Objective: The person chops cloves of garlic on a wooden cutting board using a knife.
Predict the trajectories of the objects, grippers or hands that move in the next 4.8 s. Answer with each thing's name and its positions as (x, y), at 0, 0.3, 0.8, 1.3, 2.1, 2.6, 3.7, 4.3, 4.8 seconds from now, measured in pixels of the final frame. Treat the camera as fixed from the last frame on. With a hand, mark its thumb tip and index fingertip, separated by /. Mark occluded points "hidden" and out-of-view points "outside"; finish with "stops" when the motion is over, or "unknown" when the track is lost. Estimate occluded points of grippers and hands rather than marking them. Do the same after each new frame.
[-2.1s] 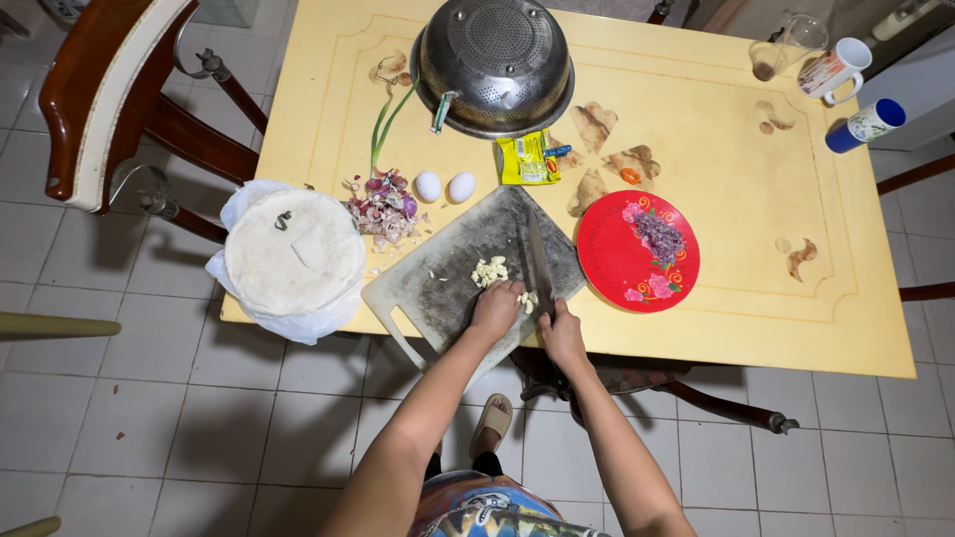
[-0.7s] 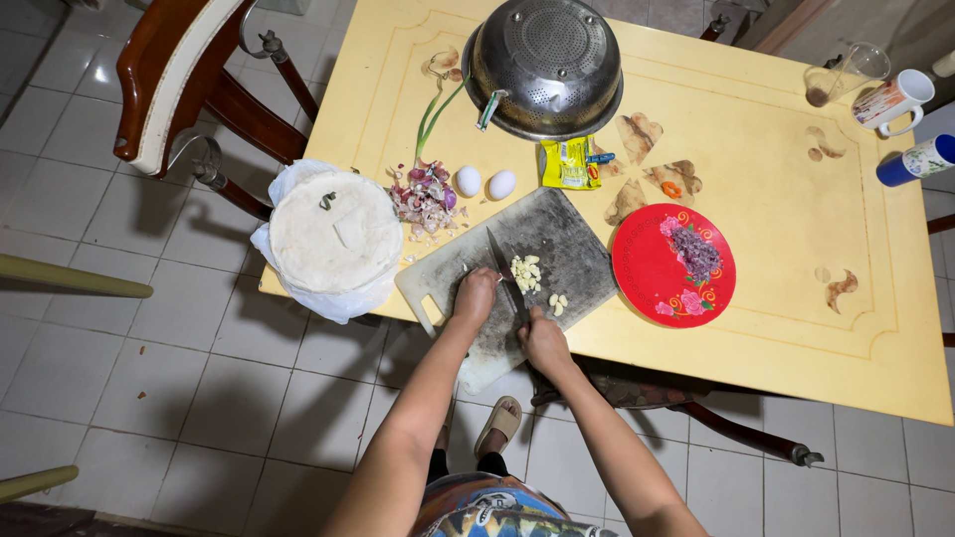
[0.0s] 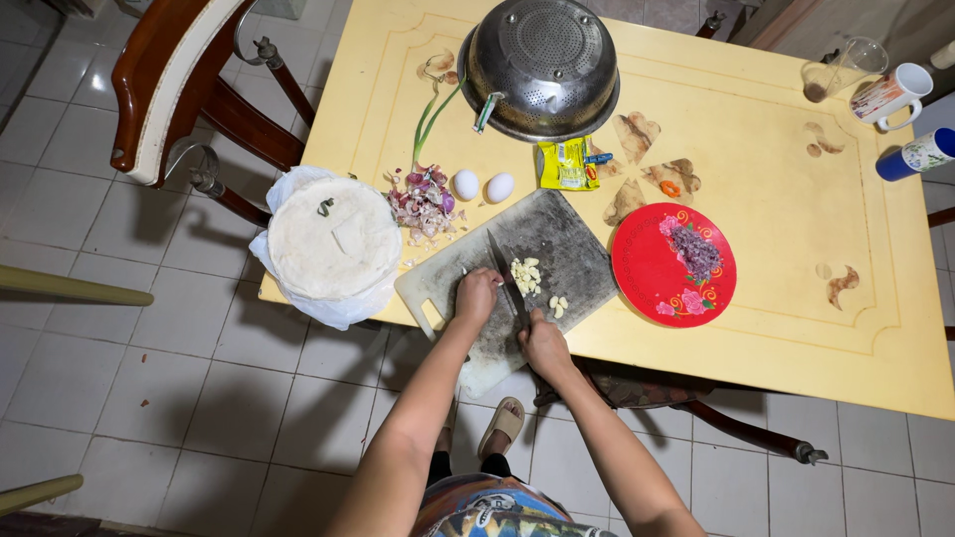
kitchen knife: (506, 279) (506, 278) (506, 280) (504, 280) (506, 279) (536, 271) (516, 283) stops
peeled garlic clove: hidden hidden hidden hidden hidden hidden (483, 287) (503, 283) (505, 284)
left hand: (491, 281)/(499, 279) (493, 279)/(496, 276) (496, 278)/(496, 275) (497, 279)/(496, 275) (496, 277)/(496, 273) (498, 276)/(502, 263) (480, 294)/(482, 288) (497, 284)/(500, 282) (497, 289)/(502, 280)
right hand: (525, 330)/(533, 326) (525, 329)/(533, 324) (521, 329)/(530, 323) (521, 330)/(530, 323) (522, 330)/(530, 325) (545, 318)/(548, 311) (534, 330)/(542, 326) (529, 336)/(538, 331) (526, 335)/(535, 331)

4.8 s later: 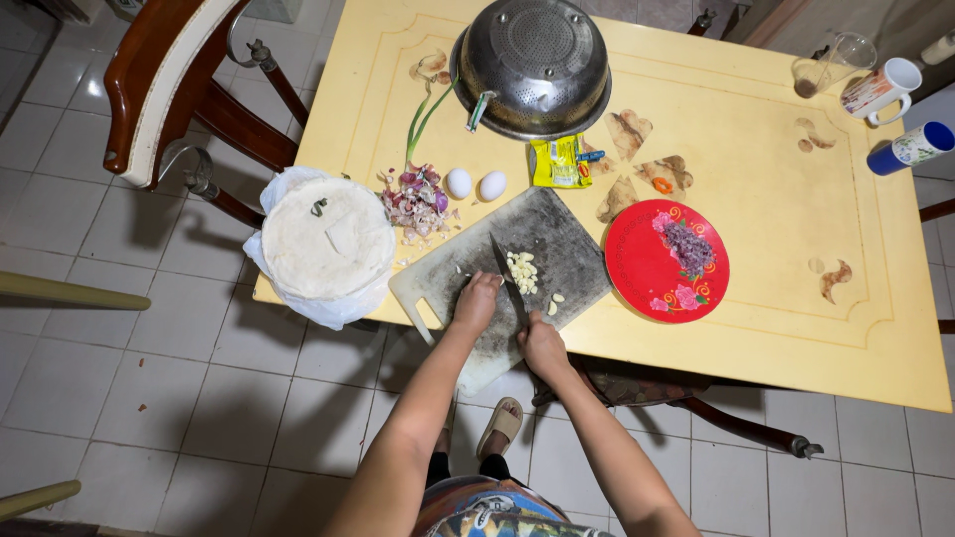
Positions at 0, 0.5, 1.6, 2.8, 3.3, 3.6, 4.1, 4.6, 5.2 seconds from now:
kitchen knife: (507, 279) (500, 278) (497, 277) (500, 278) (497, 279) (499, 280) (497, 280) (501, 280) (554, 273)
left hand: (495, 285)/(500, 277) (491, 280)/(492, 279) (488, 278)/(490, 280) (495, 280)/(492, 279) (488, 280)/(489, 279) (488, 278)/(489, 280) (486, 278)/(488, 279) (490, 278)/(493, 278) (537, 312)/(535, 302)
right hand: (524, 330)/(532, 326) (518, 328)/(527, 326) (517, 326)/(525, 323) (518, 328)/(526, 322) (516, 330)/(524, 323) (514, 330)/(521, 320) (514, 328)/(521, 321) (518, 328)/(524, 323) (557, 323)/(566, 316)

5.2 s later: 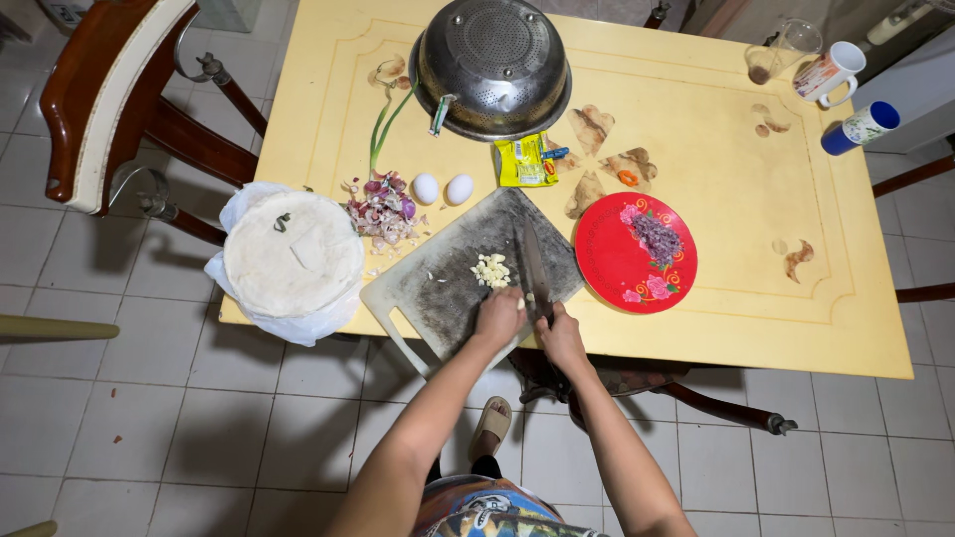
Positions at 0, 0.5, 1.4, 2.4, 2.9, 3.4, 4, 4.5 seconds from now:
kitchen knife: (536, 268) (488, 276) (485, 282) (479, 282) (480, 284) (535, 266) (500, 277) (482, 284)
peeled garlic clove: (521, 303) (478, 283) (481, 285) (476, 286) (477, 288) hidden hidden hidden
peeled garlic clove: (530, 297) (530, 297) (530, 297) (530, 297) (530, 297) (527, 302) (470, 289) (472, 290)
left hand: (522, 309)/(520, 299) (475, 289)/(475, 282) (473, 285)/(476, 287) (468, 285)/(471, 285) (470, 284)/(472, 286) (516, 300)/(522, 295) (465, 294)/(468, 285) (470, 290)/(472, 287)
right hand: (542, 319)/(551, 311) (508, 326)/(517, 319) (507, 330)/(514, 324) (499, 331)/(506, 322) (497, 333)/(504, 326) (542, 315)/(548, 307) (521, 322)/(525, 316) (505, 335)/(514, 326)

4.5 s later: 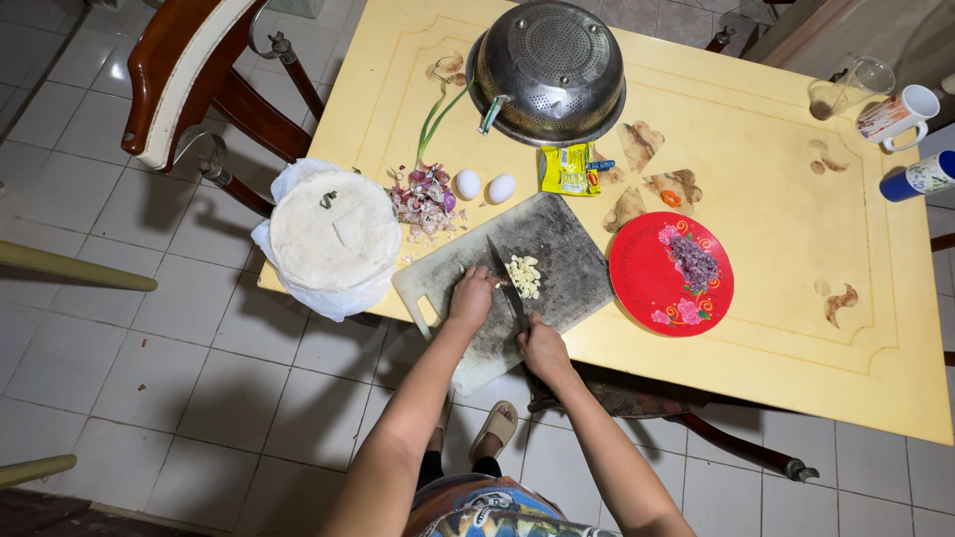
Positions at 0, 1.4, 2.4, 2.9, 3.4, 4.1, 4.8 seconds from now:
kitchen knife: (506, 282) (499, 282) (497, 286) (497, 287) (546, 263) (541, 263) (524, 264)
left hand: (494, 287)/(496, 284) (485, 288)/(492, 290) (488, 290)/(491, 292) (487, 288)/(491, 289) (504, 289)/(506, 285) (526, 259)/(526, 263) (503, 275)/(506, 265)
right hand: (522, 334)/(533, 327) (515, 334)/(524, 328) (515, 336)/(522, 330) (512, 338)/(521, 329) (555, 311)/(565, 305) (560, 313)/(567, 311) (546, 314)/(553, 314)

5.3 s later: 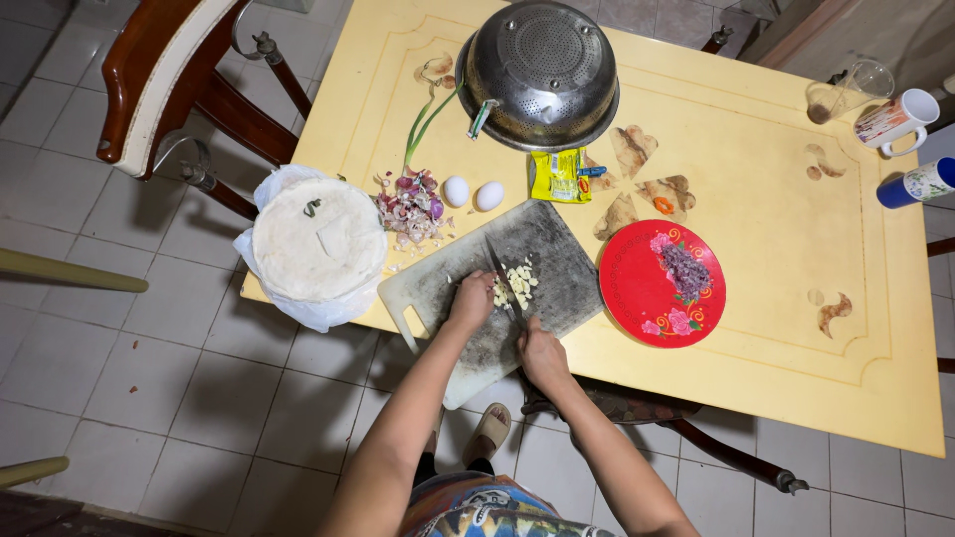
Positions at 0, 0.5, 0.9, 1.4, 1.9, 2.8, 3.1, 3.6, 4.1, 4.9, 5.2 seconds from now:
kitchen knife: (504, 283) (514, 287) (516, 282) (524, 282) (527, 282) (518, 275) (506, 297) (505, 297) (513, 289) (519, 287) (520, 285)
left hand: (491, 290)/(498, 274) (479, 289)/(504, 257) (483, 286)/(503, 254) (490, 278)/(508, 252) (493, 274)/(506, 248) (484, 283)/(501, 270) (468, 293)/(490, 259) (467, 295)/(490, 258) (473, 293)/(488, 255) (479, 282)/(490, 251) (481, 281)/(494, 246)
right hand: (523, 334)/(531, 332) (539, 328)/(541, 316) (545, 317)/(549, 312) (556, 313)/(555, 306) (556, 314)/(557, 307) (548, 326)/(555, 318) (527, 338)/(532, 326) (529, 331)/(533, 326) (546, 317)/(549, 310) (549, 311)/(551, 305) (547, 308)/(550, 298)

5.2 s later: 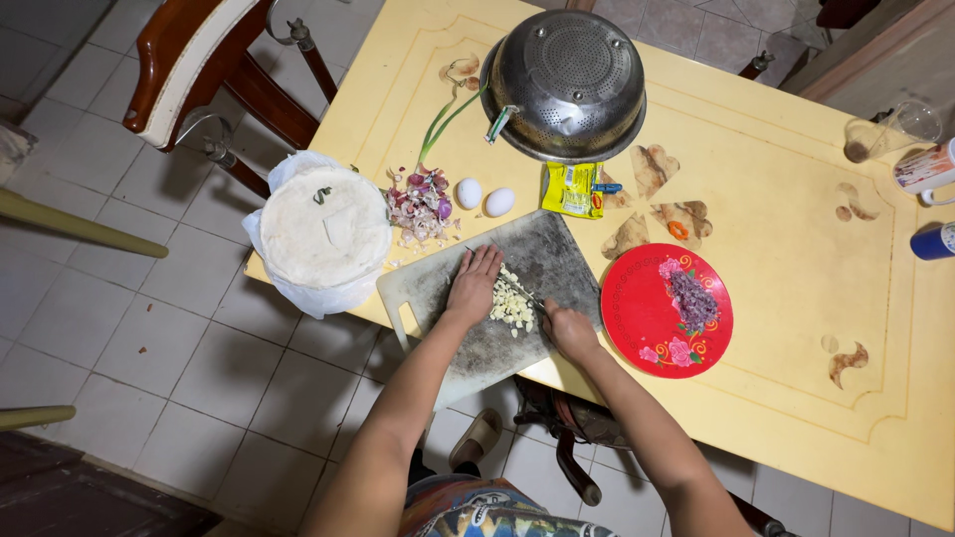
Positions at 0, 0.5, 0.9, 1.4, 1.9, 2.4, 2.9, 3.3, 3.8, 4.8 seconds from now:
kitchen knife: (521, 291) (521, 270) (507, 298) (504, 307) (509, 300) (516, 295) (516, 288) (525, 289) (518, 294) (512, 302)
left hand: (482, 283)/(498, 249) (486, 290)/(505, 270) (477, 277)/(496, 252) (467, 296)/(495, 262) (469, 291)/(492, 260) (474, 291)/(492, 260) (471, 288)/(487, 257) (477, 285)/(502, 248) (483, 281)/(494, 247) (477, 292)/(508, 267)
right hand: (545, 317)/(549, 308) (551, 317)/(555, 312) (527, 335)/(535, 332) (519, 344)/(525, 338) (532, 334)/(536, 329) (546, 324)/(549, 327) (552, 309)/(553, 309) (553, 318)/(558, 315) (537, 336)/(546, 334) (514, 344)/(523, 344)

